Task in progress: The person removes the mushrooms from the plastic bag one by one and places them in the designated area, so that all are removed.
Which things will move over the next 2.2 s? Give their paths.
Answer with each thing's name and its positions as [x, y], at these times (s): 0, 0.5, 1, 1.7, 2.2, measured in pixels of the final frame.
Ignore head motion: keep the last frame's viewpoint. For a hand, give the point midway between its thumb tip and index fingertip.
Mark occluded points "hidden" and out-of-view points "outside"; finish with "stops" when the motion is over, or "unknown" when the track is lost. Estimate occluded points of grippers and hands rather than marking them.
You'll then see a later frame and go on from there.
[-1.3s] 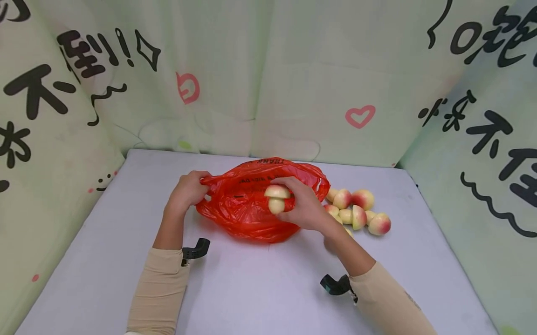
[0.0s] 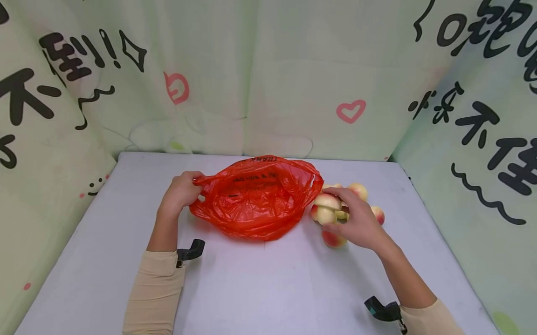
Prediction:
cream toy mushroom with reddish cap: [326, 207] [349, 219] [358, 225] [359, 231] [358, 233]
right hand: [329, 207] [350, 216] [360, 222] [362, 229] [361, 230]

